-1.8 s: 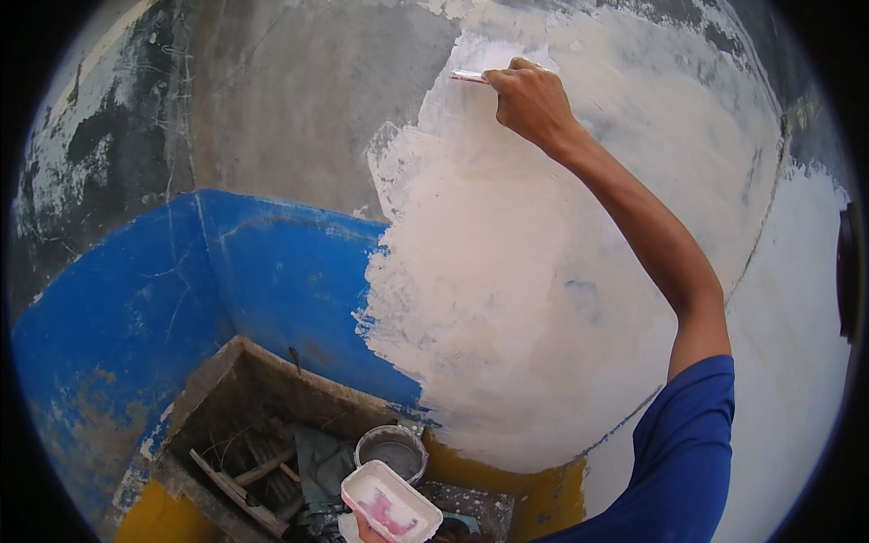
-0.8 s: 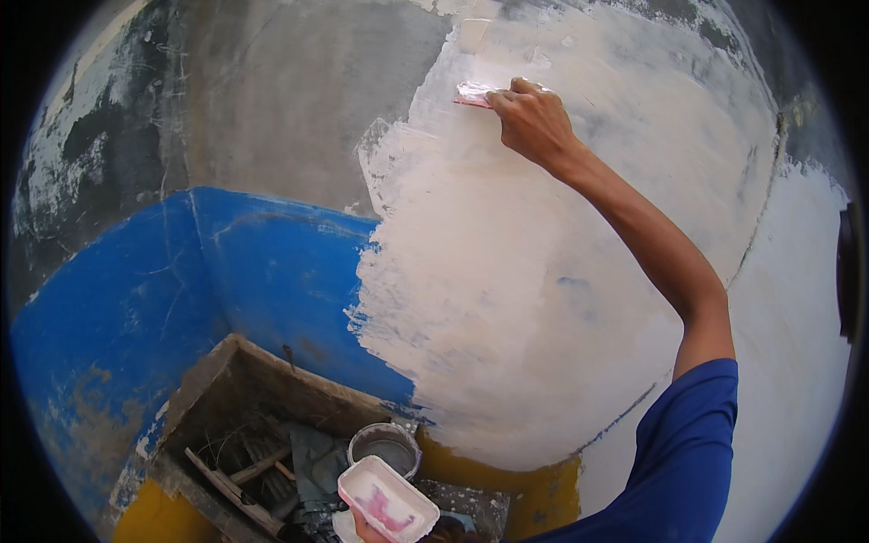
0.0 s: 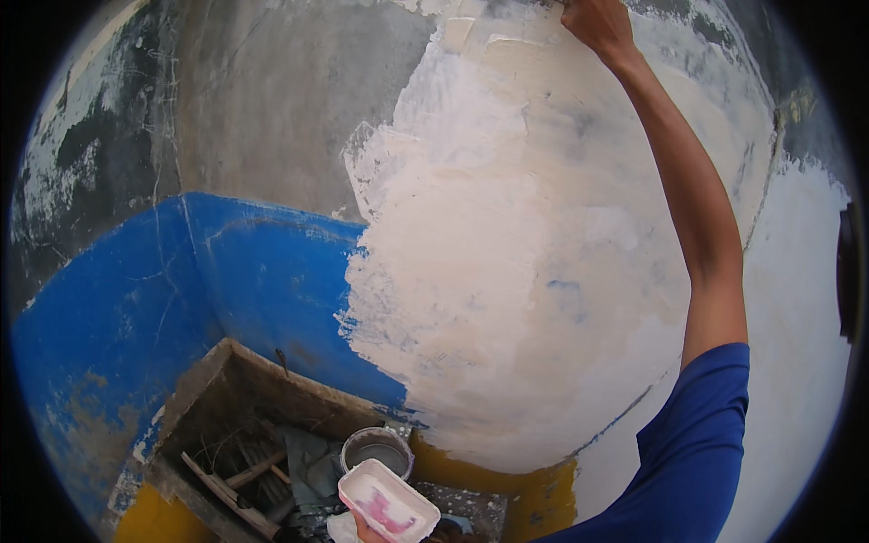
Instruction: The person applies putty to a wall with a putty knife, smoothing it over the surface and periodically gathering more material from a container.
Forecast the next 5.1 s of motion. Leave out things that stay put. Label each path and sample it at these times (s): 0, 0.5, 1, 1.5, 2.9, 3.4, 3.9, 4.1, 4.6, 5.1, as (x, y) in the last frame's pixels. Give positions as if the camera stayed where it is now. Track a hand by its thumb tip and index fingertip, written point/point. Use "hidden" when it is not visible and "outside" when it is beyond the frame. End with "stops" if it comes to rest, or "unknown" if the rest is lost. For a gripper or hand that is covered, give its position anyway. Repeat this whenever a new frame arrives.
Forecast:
pink putty knife: (501, 64) (531, 16) (533, 14) (536, 11) (513, 62) outside (516, 84) (517, 49) (502, 109) (481, 180)
right hand: (554, 3)/(559, 8) (544, 46)/(526, 28) outside (554, 38)/(534, 20) (538, 77)/(512, 60) (557, 19)/(544, 8) (530, 111)/(509, 94) (547, 66)/(534, 49) (536, 121)/(522, 114) (512, 178)/(489, 166)

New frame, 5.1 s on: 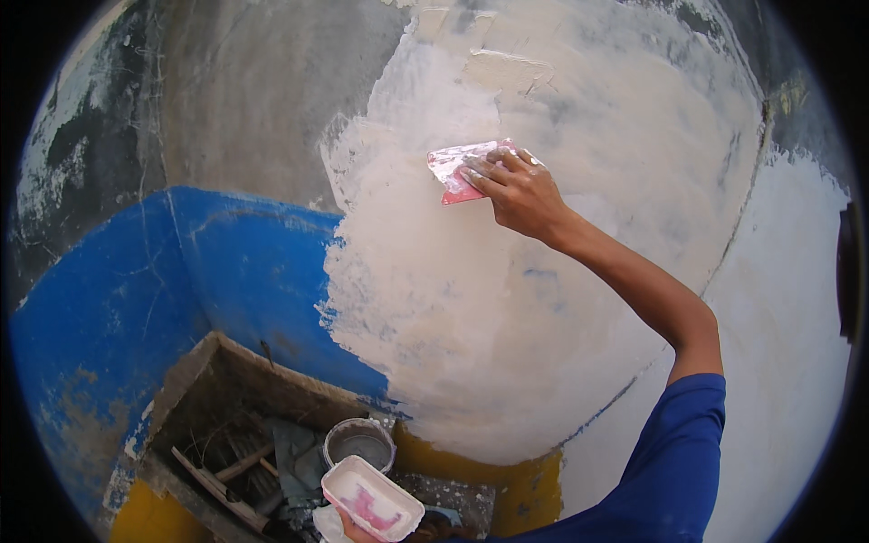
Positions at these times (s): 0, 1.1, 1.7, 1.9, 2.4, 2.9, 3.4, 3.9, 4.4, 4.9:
pink putty knife: (468, 168) (448, 131) (442, 118) (433, 81) (412, 103) (393, 124) (424, 44) (397, 89) (386, 131) (394, 104)
right hand: (501, 167)/(476, 154) (468, 134)/(445, 123) (469, 127)/(450, 116) (460, 106)/(437, 90) outside (427, 121)/(406, 115) (458, 52)/(439, 36) (424, 104)/(413, 94) (414, 129)/(392, 117) (418, 118)/(401, 106)

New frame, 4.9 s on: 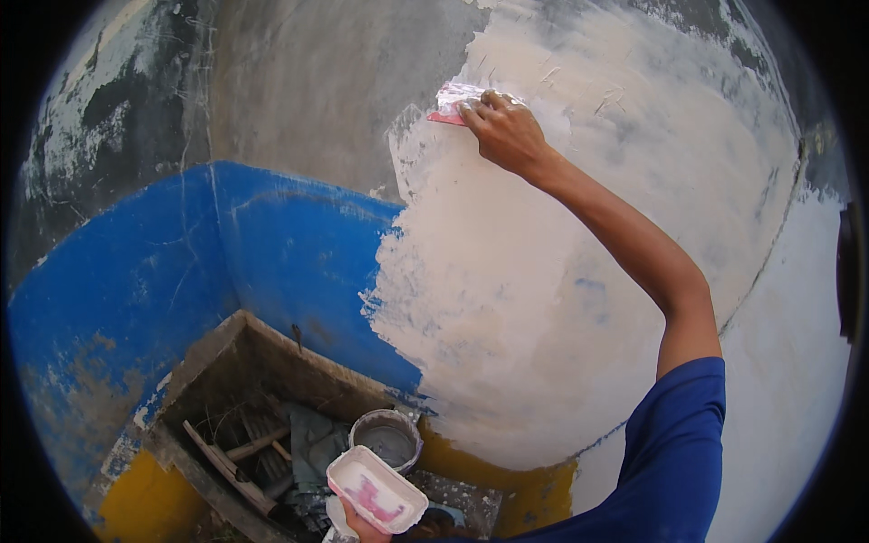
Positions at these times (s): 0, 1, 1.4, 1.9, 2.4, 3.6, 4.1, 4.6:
pink putty knife: (463, 103) (537, 7) (469, 73) (465, 93) (462, 113) (494, 37) (439, 146) (522, 123)
right hand: (486, 120)/(470, 106) (548, 20)/(534, 6) (498, 93)/(482, 77) (590, 1)/outside (494, 118)/(474, 104) (512, 62)/(496, 43) (466, 161)/(443, 144) (541, 146)/(521, 128)

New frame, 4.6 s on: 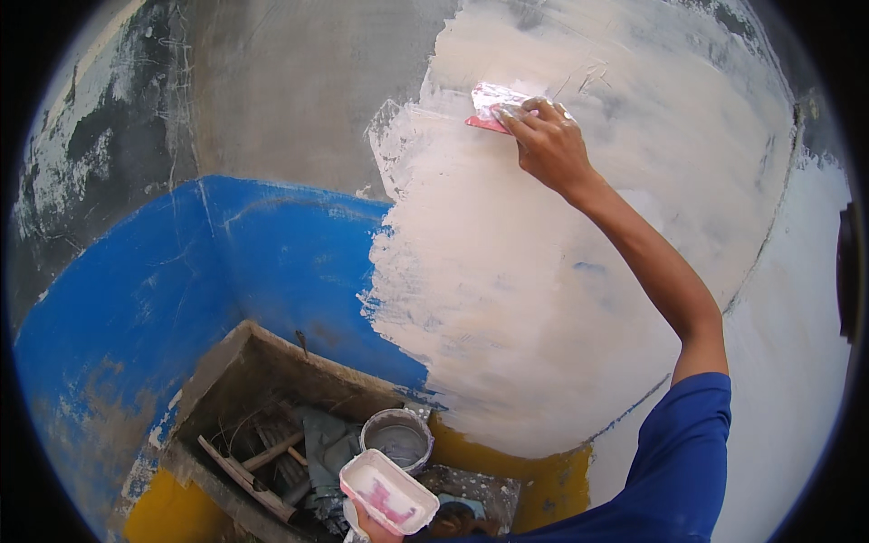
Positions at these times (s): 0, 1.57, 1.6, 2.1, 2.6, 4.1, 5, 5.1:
pink putty knife: (502, 107) (687, 43) (678, 44) (565, 94) hidden (548, 187) (610, 82) (616, 71)
rectangular plastic putty container: (390, 493) (408, 493) (408, 492) (414, 491) (414, 489) (417, 493) stops
left hand: (355, 497)/(372, 482) (374, 495)/(392, 477) (374, 496)/(392, 477) (378, 496)/(399, 475) (378, 494)/(398, 474) (380, 498)/(395, 475) stops
right hand: (525, 129)/(502, 112) (666, 38)/(662, 27) (655, 44)/(651, 33) (577, 135)/(558, 108) outside (569, 207)/(549, 188) (674, 49)/(662, 29) (637, 106)/(620, 79)

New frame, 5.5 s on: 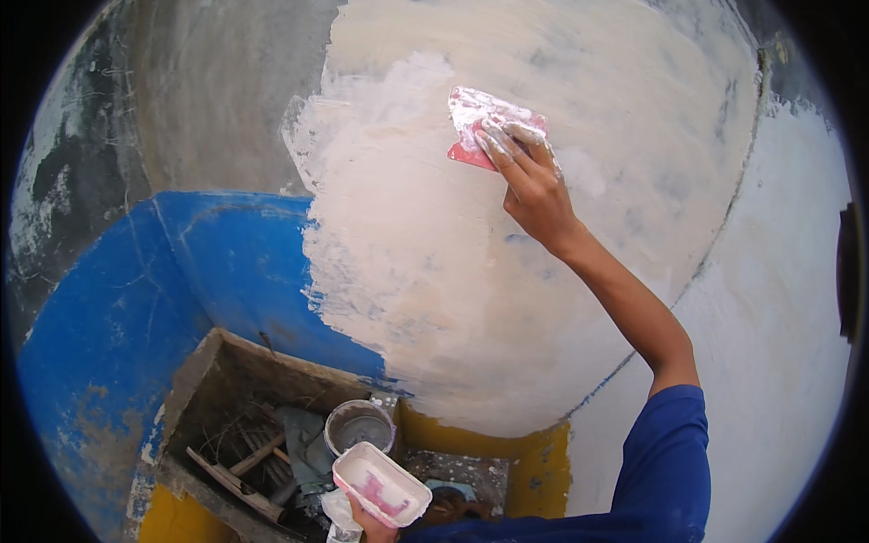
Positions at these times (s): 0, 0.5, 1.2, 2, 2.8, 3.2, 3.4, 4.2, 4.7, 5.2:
pink putty knife: (492, 128) (506, 116) (525, 100) (504, 90) (502, 181) (505, 172) (594, 31) (518, 154) (515, 126) (533, 166)
right hand: (512, 171)/(481, 140) outside (535, 153)/(505, 118) (530, 122)/(501, 94) (534, 211)/(504, 185) (542, 188)/(514, 168) (606, 62)/(593, 33) (543, 176)/(514, 154) (539, 160)/(511, 135) (551, 194)/(520, 174)

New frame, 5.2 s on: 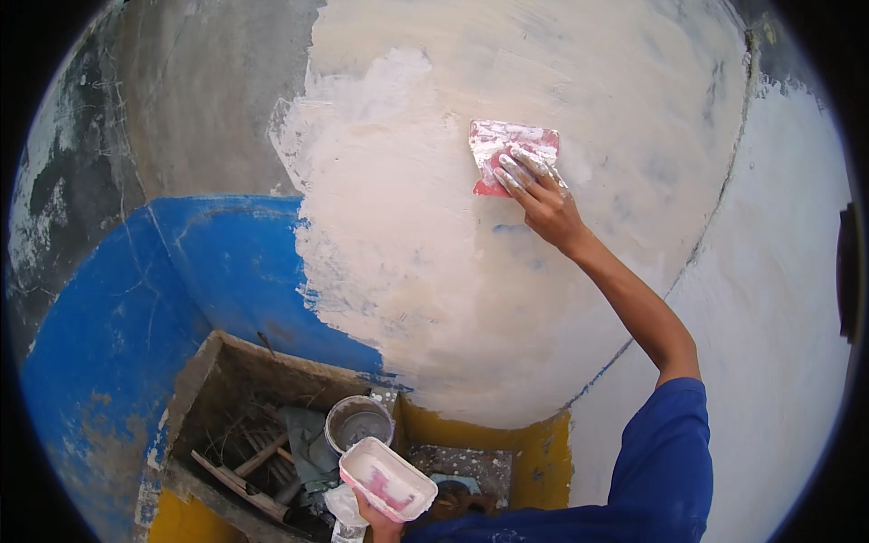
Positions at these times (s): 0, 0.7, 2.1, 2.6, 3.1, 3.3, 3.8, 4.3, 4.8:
pink putty knife: (512, 155) (486, 196) outside outside outside outside outside outside hidden
left hand: (351, 489)/(367, 465) (354, 486)/(371, 463) (353, 482)/(368, 461) (346, 481)/(363, 463) (350, 479)/(365, 461) (350, 479)/(366, 462) (350, 478)/(368, 460) stops
right hand: (533, 182)/(499, 163) (522, 211)/(489, 195) (552, 28)/(540, 5) outside outside outside outside outside outside

